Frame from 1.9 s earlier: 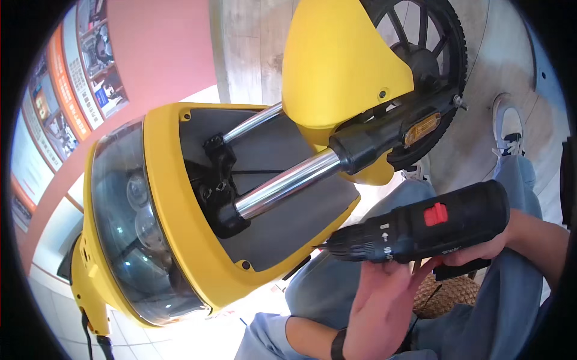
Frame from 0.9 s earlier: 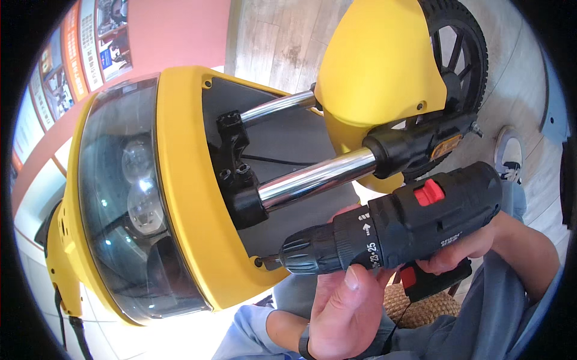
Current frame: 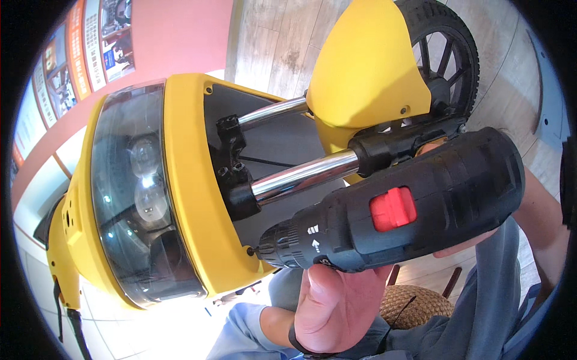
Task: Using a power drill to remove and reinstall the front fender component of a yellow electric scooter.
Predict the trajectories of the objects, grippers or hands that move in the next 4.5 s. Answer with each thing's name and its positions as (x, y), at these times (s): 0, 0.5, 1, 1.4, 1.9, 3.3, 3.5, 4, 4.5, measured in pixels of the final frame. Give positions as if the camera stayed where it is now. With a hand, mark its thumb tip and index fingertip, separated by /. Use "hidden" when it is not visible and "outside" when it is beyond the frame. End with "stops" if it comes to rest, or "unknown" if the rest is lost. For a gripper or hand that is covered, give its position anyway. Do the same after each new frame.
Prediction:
black cordless power drill: (401, 209) (400, 206) (399, 200) (396, 197) (395, 196) (393, 193) stops
left hand: (283, 274)/(330, 193) (291, 274)/(345, 199) (295, 274)/(345, 197) (298, 264)/(344, 195) (304, 265)/(349, 197) (299, 239)/(278, 205) (268, 243)/(268, 210) (275, 240)/(257, 215) (274, 241)/(252, 214)
right hand: (427, 247)/(394, 210) (425, 254)/(392, 226) (440, 254)/(398, 227) (421, 251)/(407, 238) (420, 249)/(403, 234) (420, 244)/(385, 201) (424, 235)/(404, 213) (426, 232)/(413, 210) (427, 234)/(410, 212)

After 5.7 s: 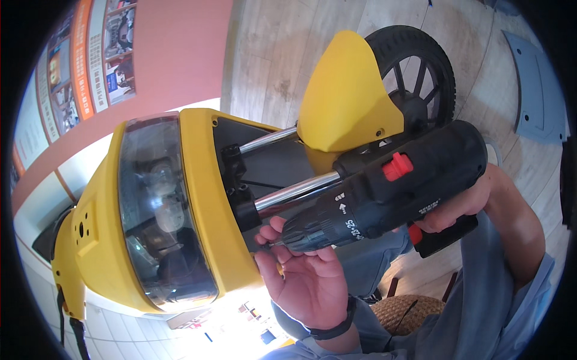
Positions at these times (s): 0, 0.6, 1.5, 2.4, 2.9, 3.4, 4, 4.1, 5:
black cordless power drill: (392, 193) (431, 155) (342, 125) (338, 122) (338, 129) (338, 125) (335, 125) (336, 125) (335, 119)
small dark screw: (264, 247) (281, 242) hidden hidden hidden hidden hidden hidden hidden
left hand: (255, 256)/(254, 234) (262, 248)/(276, 240) (325, 274)/(347, 272) (329, 278)/(349, 282) (334, 278)/(356, 280) (333, 276)/(355, 277) (330, 274)/(353, 275) (332, 275)/(354, 277) (337, 285)/(356, 286)
right hand: (427, 223)/(398, 219) (448, 205)/(424, 204) (304, 84)/(296, 117) (300, 99)/(303, 127) (299, 101)/(292, 131) (298, 100)/(291, 130) (295, 100)/(289, 131) (296, 99)/(289, 131) (296, 98)/(302, 124)

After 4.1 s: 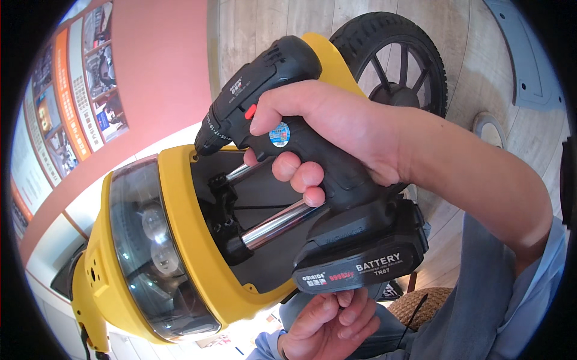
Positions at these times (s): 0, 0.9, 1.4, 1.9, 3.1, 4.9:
black cordless power drill: (308, 147) (305, 142) (311, 130) (302, 135) hidden hidden
left hand: (326, 301)/(349, 302) (333, 310)/(352, 309) (337, 315)/(355, 316) (341, 310)/(363, 310) (278, 357)/outside (387, 272)/(387, 271)
right hand: (259, 129)/(261, 161) (258, 127)/(270, 154) (249, 116)/(260, 147) (245, 128)/(266, 145) unknown

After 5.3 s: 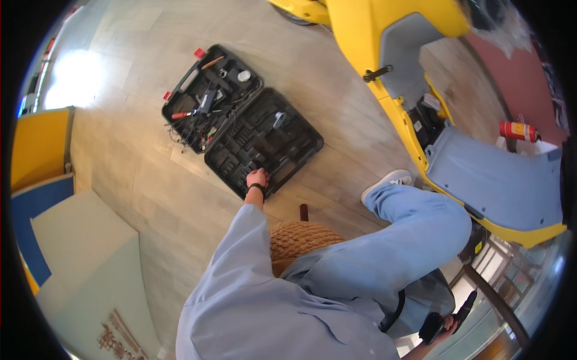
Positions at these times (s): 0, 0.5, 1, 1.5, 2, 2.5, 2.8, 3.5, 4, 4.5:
black cordless power drill: (451, 324) (456, 299) (463, 270) (457, 269) (457, 250) (454, 249) (456, 250) (455, 249) (452, 248) (449, 246)
left hand: (261, 168)/(264, 170) (333, 158)/(326, 172) (467, 272)/(467, 267) (464, 267)/(456, 266) (463, 257)/(455, 237) (460, 255)/(452, 234) (462, 257)/(458, 241) (460, 254)/(455, 235) stops
right hand: (457, 319)/(451, 325) (462, 295)/(459, 294) (472, 267)/(469, 265) (462, 265)/(459, 265) (460, 249)/(459, 245) (455, 246)/(455, 241) (458, 248)/(455, 243) (457, 248)/(454, 242) (451, 245)/(451, 240) (448, 245)/(444, 238)

